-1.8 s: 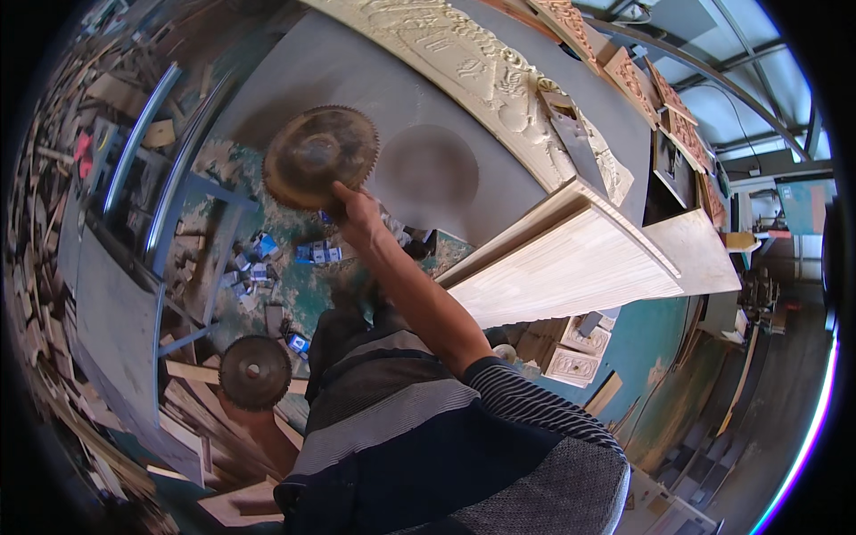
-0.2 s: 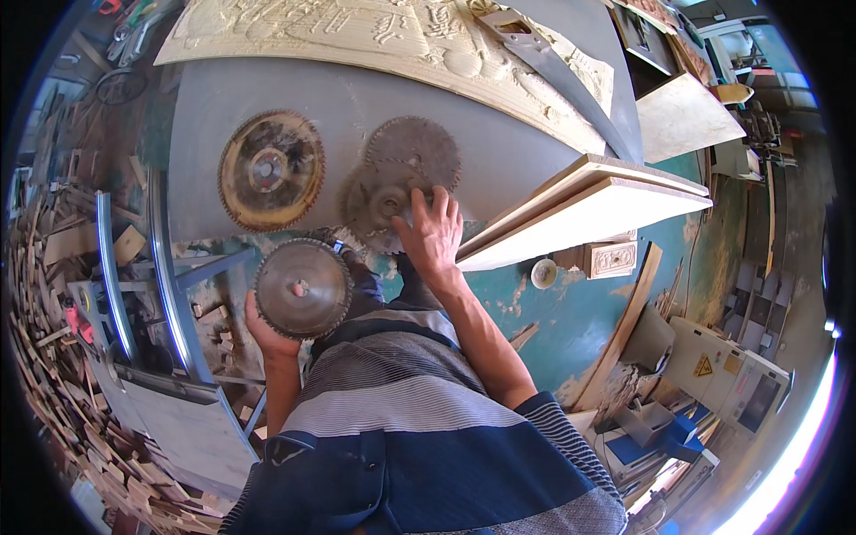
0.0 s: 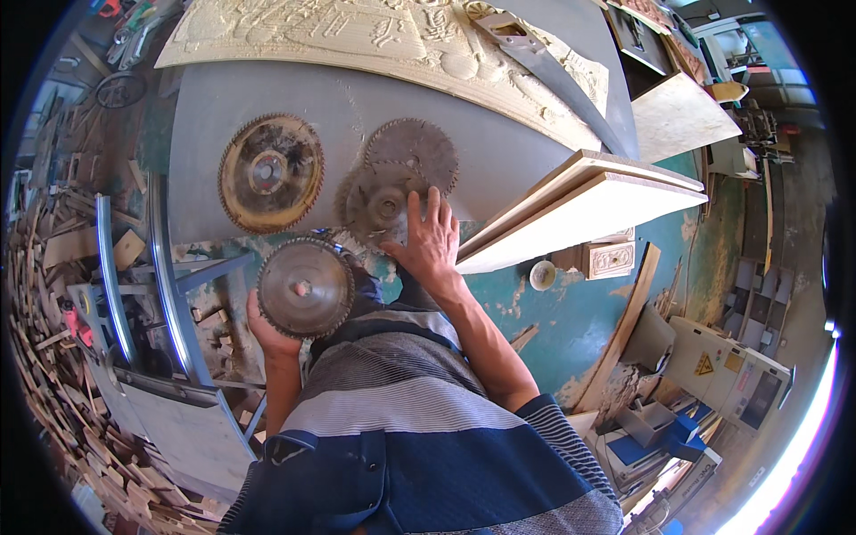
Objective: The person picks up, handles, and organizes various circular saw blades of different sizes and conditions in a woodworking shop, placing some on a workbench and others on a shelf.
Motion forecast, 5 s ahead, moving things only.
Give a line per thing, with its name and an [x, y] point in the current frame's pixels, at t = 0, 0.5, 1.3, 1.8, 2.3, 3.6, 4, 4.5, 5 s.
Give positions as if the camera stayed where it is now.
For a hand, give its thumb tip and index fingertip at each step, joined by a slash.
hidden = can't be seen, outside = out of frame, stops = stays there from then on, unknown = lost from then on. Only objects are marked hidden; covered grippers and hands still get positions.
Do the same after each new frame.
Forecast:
dull steel fine-toothed saw blade: [305, 288] [306, 281] [299, 286] [302, 282] [305, 286] [307, 285] [308, 281] [309, 276] [310, 264]
small slotted saw blade with raised hub: [384, 206] [388, 206] [415, 156] [413, 160] [410, 159] [414, 161] [413, 163] [404, 162] [403, 161]
left hand: [255, 288]/[276, 267] [258, 286]/[277, 265] [250, 296]/[269, 271] [252, 289]/[270, 266] [255, 295]/[274, 270] [257, 299]/[276, 272] [257, 293]/[275, 269] [259, 278]/[281, 258] [257, 264]/[281, 245]
right hand: [391, 245]/[414, 192] [412, 248]/[403, 211] [432, 192]/[425, 175] [440, 187]/[450, 160] [420, 153]/[432, 122] [429, 150]/[439, 131] [439, 159]/[448, 136] [428, 170]/[440, 147] [422, 171]/[436, 148]

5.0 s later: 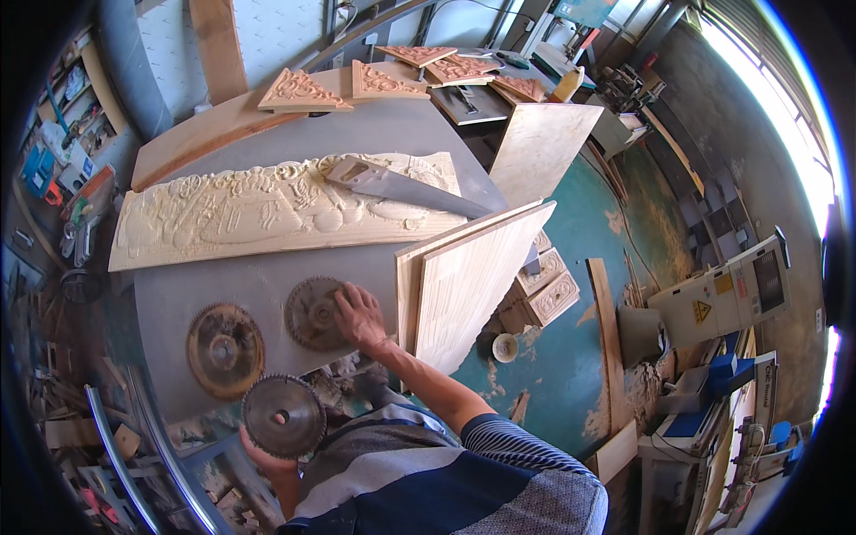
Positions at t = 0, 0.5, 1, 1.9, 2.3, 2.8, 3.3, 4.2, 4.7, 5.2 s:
dull steel fine-toothed saw blade: [282, 416] [284, 423] [288, 433] [278, 456] [274, 445] [276, 437] [278, 444] [284, 445] stops
small slotted saw blade with raised hub: [321, 313] [323, 313] [318, 294] [236, 340] [238, 348] stops
dark gray coarse-toothed saw blade: hidden hidden [311, 325] [311, 325] [322, 315] [314, 304] [265, 227] [329, 295] [336, 300] [342, 298]
left hand: [240, 426]/[254, 407] [244, 435]/[252, 417] [252, 455]/[259, 432] [244, 477]/[251, 455] [240, 463]/[247, 441] [238, 455]/[247, 433] [241, 462]/[250, 441] [248, 463]/[257, 440] stops
right hand: [336, 315]/[339, 293] [321, 352]/[311, 319] [321, 318]/[316, 288] [252, 382]/[238, 371] [337, 304]/[345, 278] [326, 287]/[329, 258] [304, 180]/[298, 178] [362, 270]/[359, 269] [370, 278]/[367, 276] [370, 279]/[369, 270]

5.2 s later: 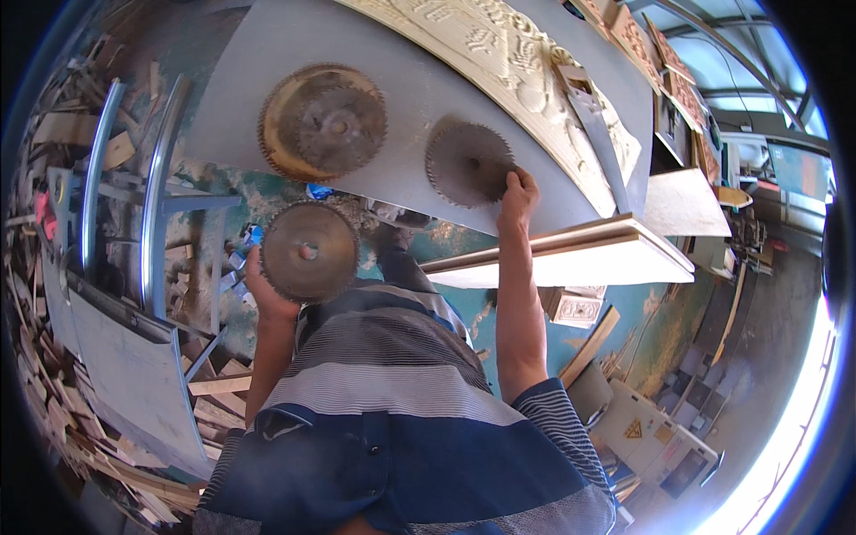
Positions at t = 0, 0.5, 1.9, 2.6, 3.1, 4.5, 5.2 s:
dull steel fine-toothed saw blade: [309, 251] [310, 253] [341, 238] [287, 263] hidden [146, 96] [164, 28]
left hand: [255, 247]/[281, 229] [259, 246]/[285, 227] [285, 221]/[309, 206] [243, 256]/[273, 238] [221, 323]/[227, 320] [151, 76]/[152, 83] [163, 17]/[171, 17]
right hand: [510, 173]/[513, 164] [476, 167]/[502, 144] [382, 214]/[383, 199] [323, 240]/[327, 214] [340, 260]/[339, 240] [256, 141]/[262, 143] [237, 146]/[239, 146]

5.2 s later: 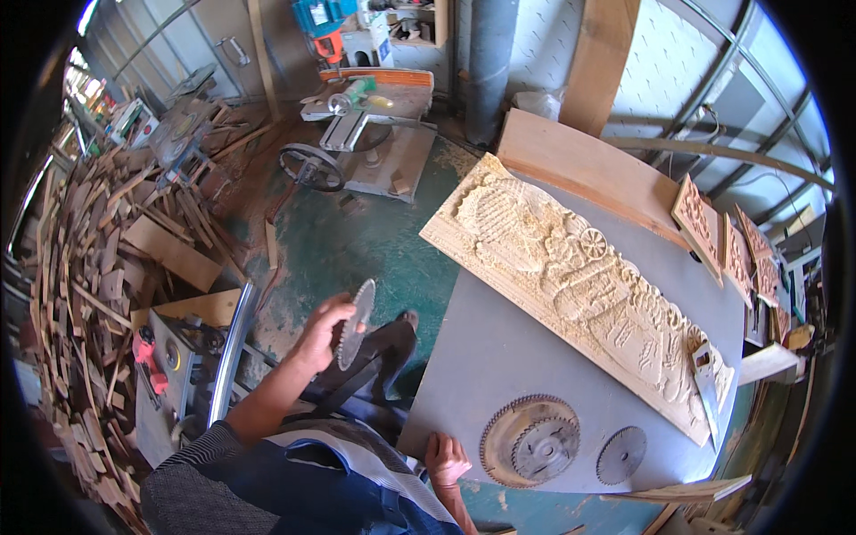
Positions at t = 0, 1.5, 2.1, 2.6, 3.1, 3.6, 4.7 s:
dull steel fine-toothed saw blade: [356, 324] [224, 182] [207, 177] [211, 160] [206, 131] [204, 119] [185, 143]
left hand: [351, 307]/[359, 306] [209, 183]/[221, 180] [187, 189]/[197, 178] [191, 166]/[202, 159] [190, 144]/[199, 136] [187, 133]/[196, 128] [183, 154]/[186, 157]
right hand: [435, 435]/[438, 437] [261, 171]/[263, 167] [224, 166]/[229, 168] [232, 150]/[236, 154] [221, 120]/[221, 125] [215, 108]/[217, 114] [182, 123]/[182, 124]

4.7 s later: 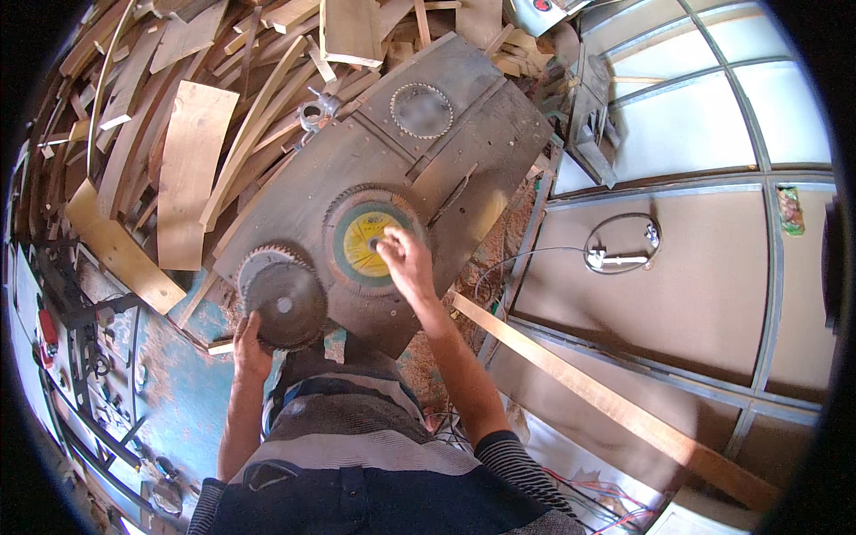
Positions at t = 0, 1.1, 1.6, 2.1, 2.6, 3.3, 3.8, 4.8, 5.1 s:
dull steel fine-toothed saw blade: [285, 305] [271, 289] stops
shiny silver saw blade: [421, 110] [415, 116] [419, 126] [416, 131] [401, 241] [382, 278] [385, 278] [296, 342] [305, 343]
left hand: [253, 313]/[260, 304] [250, 346]/[229, 352] [277, 374]/[256, 378] [290, 379]/[270, 380] [284, 375]/[267, 372] [276, 393]/[263, 389] [277, 359]/[278, 350] [287, 338]/[286, 312] [298, 336]/[296, 313]
right hand: [378, 244]/[388, 227] [424, 118]/[449, 116] [428, 129]/[454, 128] [440, 141]/[443, 142] [434, 254]/[432, 252] [414, 287]/[412, 282] [422, 281]/[422, 277] [374, 314]/[375, 292] [364, 318]/[366, 296]

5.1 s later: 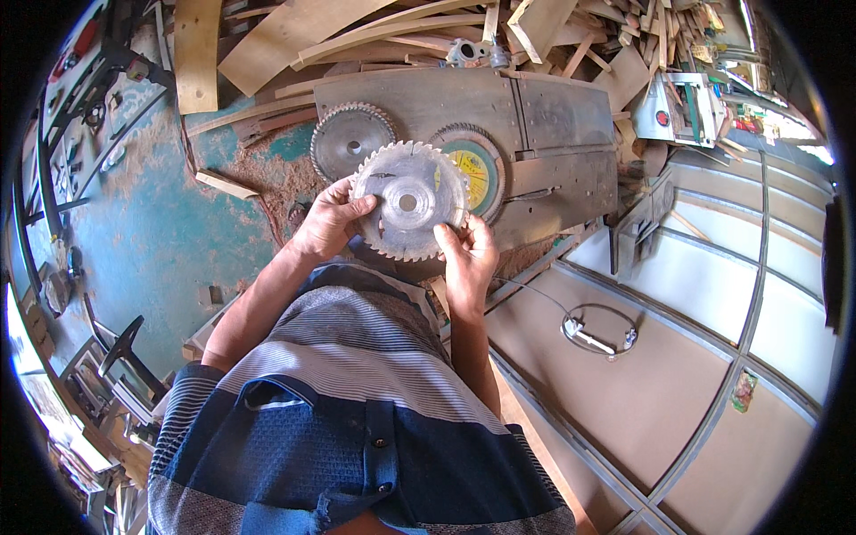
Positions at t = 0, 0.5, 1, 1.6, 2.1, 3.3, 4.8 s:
shiny silver saw blade: [408, 202] [410, 205] [410, 207] [412, 205] [406, 194] [412, 188] [396, 177]
left hand: [372, 198]/[381, 179] [370, 194]/[381, 187] [359, 189]/[379, 187] [353, 181]/[382, 181] [327, 137]/[387, 148] [318, 131]/[387, 140] [329, 153]/[379, 150]
right hand: [442, 226]/[454, 210] [447, 228]/[452, 215] [449, 232]/[456, 216] [457, 229]/[462, 213] [445, 236]/[441, 231] [451, 231]/[450, 221] [451, 221]/[453, 204]

